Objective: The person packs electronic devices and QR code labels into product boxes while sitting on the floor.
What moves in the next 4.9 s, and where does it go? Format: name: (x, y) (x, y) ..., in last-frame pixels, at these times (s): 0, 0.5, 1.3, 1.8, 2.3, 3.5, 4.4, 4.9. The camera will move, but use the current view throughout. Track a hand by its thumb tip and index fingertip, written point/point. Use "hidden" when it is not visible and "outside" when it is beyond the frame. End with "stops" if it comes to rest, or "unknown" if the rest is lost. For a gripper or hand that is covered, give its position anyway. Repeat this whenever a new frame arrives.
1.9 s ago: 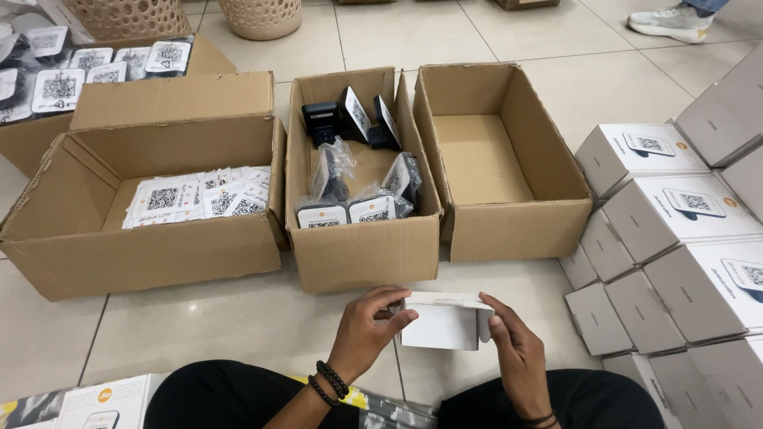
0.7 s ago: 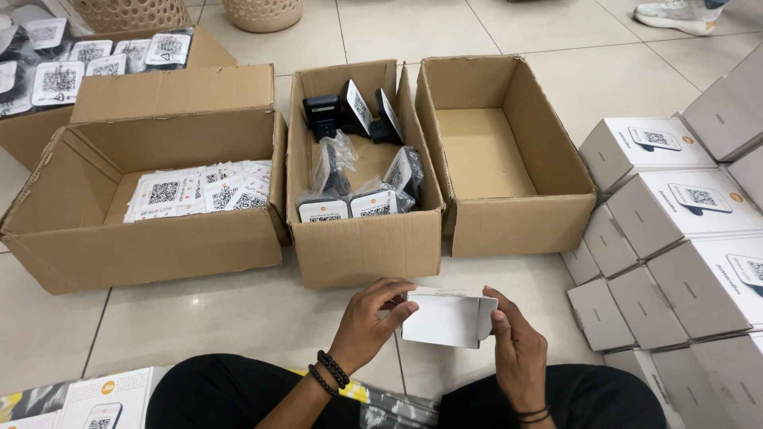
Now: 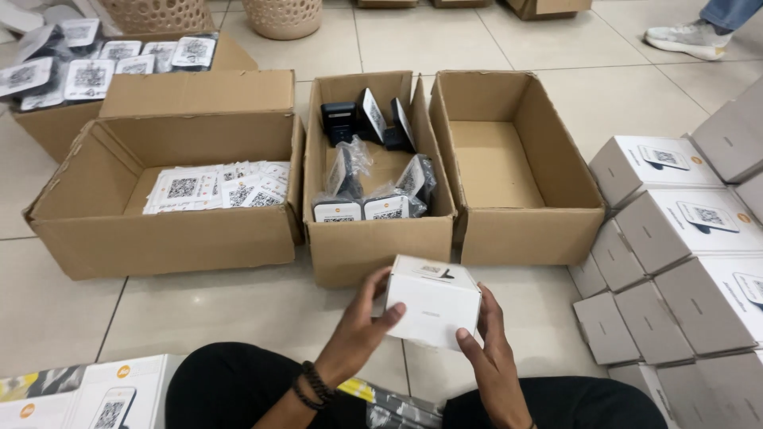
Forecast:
white product box: (433, 303) outside outside outside outside hidden hidden hidden
white product box: hidden hidden hidden hidden hidden outside outside (597, 387)
left hand: (405, 306)/(389, 269) outside outside outside outside outside outside (559, 383)/(541, 319)
right hand: (460, 327)/(480, 287) (58, 423)/(53, 372) outside outside outside outside outside outside

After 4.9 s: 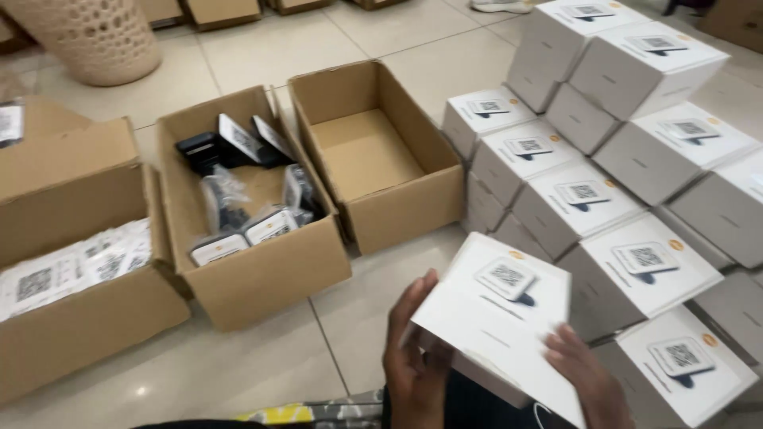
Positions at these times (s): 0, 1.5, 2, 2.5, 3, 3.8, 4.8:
white product box: (501, 322) (346, 338) (339, 334) (334, 327) (340, 325) (346, 343) (362, 358)
QR code card: hidden (331, 333) (147, 221) (110, 243) stops
QR device in plastic wrap: hidden hidden (330, 348) (330, 348) (344, 342) (357, 375) (336, 278)
left hand: (449, 336)/(428, 285) (300, 305)/(311, 311) (309, 304)/(314, 300) (300, 301)/(295, 297) (333, 339)/(312, 318) (347, 357)/(326, 339) (337, 333)/(337, 315)
right hand: (565, 383)/(558, 357) (340, 296)/(336, 287) (176, 218)/(194, 183) (302, 282)/(294, 275) (352, 319)/(351, 297) (358, 352)/(364, 318) (361, 236)/(354, 234)

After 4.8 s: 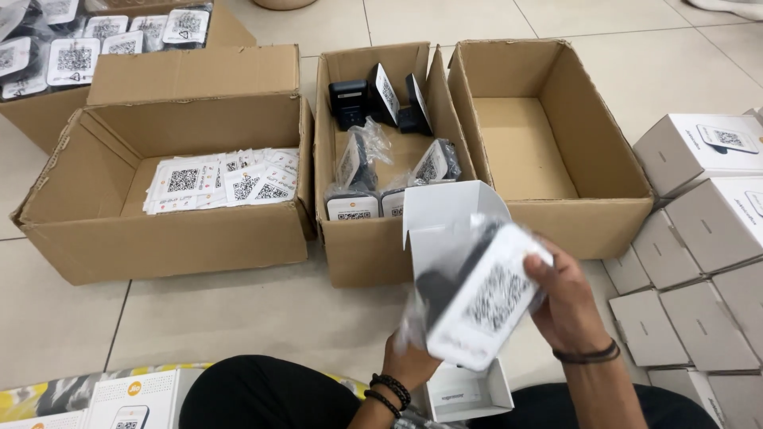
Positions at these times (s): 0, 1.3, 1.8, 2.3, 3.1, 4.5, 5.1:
white product box: (467, 379) (461, 353) (471, 372) (172, 402) outside hidden hidden
white product box: hidden hidden hidden hidden hidden outside (567, 307)
QR device in plastic wrap: (486, 296) (394, 166) stops
left hand: (437, 336)/(440, 316) (394, 297)/(411, 288) (418, 319)/(419, 323) (113, 376)/(113, 319) outside outside (552, 334)/(544, 294)
right hand: (528, 258)/(510, 249) (514, 305)/(505, 284) (504, 315)/(492, 313) (282, 277)/(262, 234) (213, 331)/(199, 307) outside (547, 387)/(604, 324)

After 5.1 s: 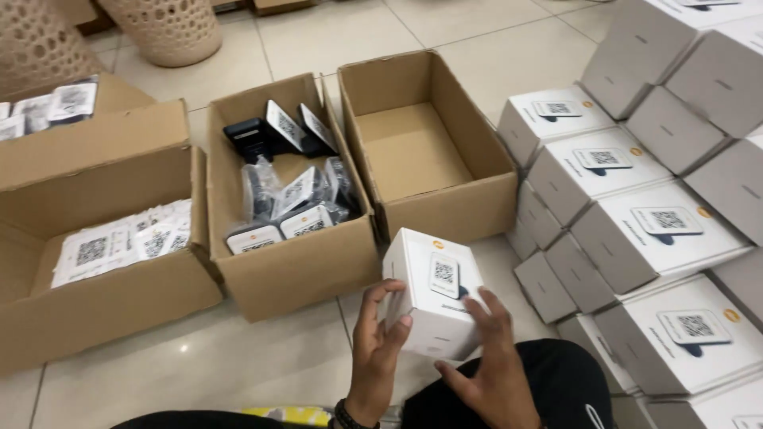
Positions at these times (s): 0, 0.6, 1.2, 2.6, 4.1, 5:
white product box: (434, 292) (374, 344) (380, 345) (358, 325) (360, 325) (354, 368)
QR code card: hidden hidden hidden (374, 356) (103, 238) (103, 238)
black QR device with white face: hidden hidden hidden (371, 319) (364, 346) (362, 407)
left hand: (414, 320)/(409, 286) (319, 327)/(336, 324) (341, 347)/(333, 352) (330, 336)/(325, 328) (359, 342)/(348, 307) (359, 371)/(353, 346)
right hand: (445, 369)/(473, 300) (412, 411)/(409, 381) (415, 366)/(431, 339) (387, 364)/(391, 341) (375, 368)/(388, 309) (376, 381)/(383, 347)

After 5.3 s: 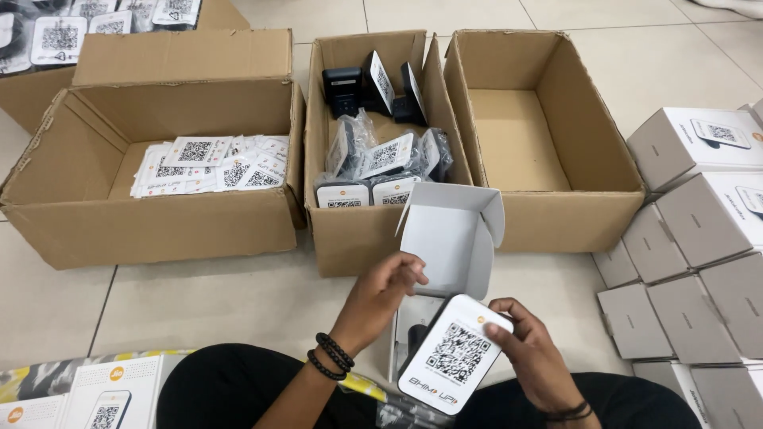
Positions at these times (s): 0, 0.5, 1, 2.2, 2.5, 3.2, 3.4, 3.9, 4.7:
white product box: (423, 322) (427, 322) (430, 310) (449, 341) (445, 351) (435, 352) (414, 337) outside outside
black QR device with white face: (457, 353) (431, 137) (394, 115) (362, 96) stops
left hand: (425, 277)/(426, 278) (411, 255)/(377, 225) (410, 256)/(402, 233) (416, 343)/(405, 273) (384, 369)/(406, 299) (412, 333)/(396, 307) (393, 314)/(369, 272) outside (30, 312)/outside
right hand: (478, 332)/(479, 322) (475, 123)/(470, 122) (418, 91)/(425, 81) (505, 336)/(492, 292) (501, 330)/(484, 301) (451, 341)/(469, 311) (453, 322)/(463, 290) (47, 371)/(50, 347) (232, 279)/(225, 260)

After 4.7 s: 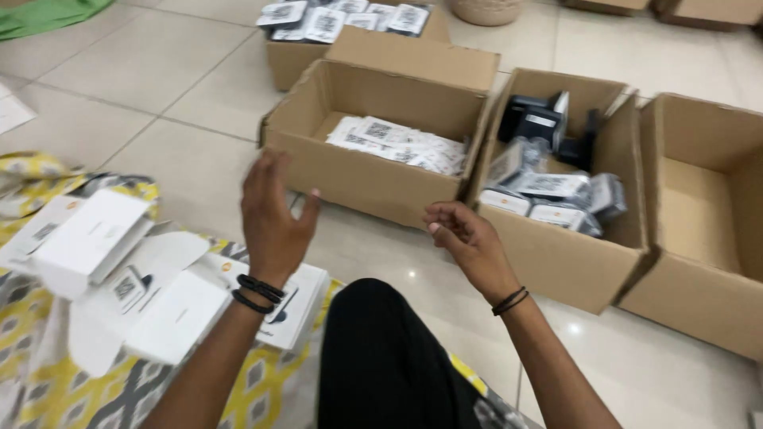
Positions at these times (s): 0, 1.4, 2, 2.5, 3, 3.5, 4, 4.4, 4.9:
white product box: hidden outside (605, 346) (580, 350) (584, 354) (572, 339) (592, 340) (586, 346) (570, 342)
QR code card: hidden hidden hidden hidden hidden (619, 290) (624, 290) (639, 306) (619, 310)
QR device in plastic wrap: hidden hidden hidden hidden (617, 362) (616, 377) stops
left hand: (314, 197)/(285, 155) outside (587, 328)/(564, 315) (555, 316)/(543, 320) (539, 331)/(535, 318) (525, 342)/(514, 323) (624, 343)/(636, 320) (624, 297)/(657, 273) (616, 292)/(621, 274)
right hand: (435, 229)/(429, 214) outside (578, 409)/(595, 347) (560, 407)/(552, 343) (659, 359)/(662, 349) (669, 312)/(757, 291) (607, 335)/(623, 338) (608, 344)/(608, 340) (605, 347)/(599, 345)

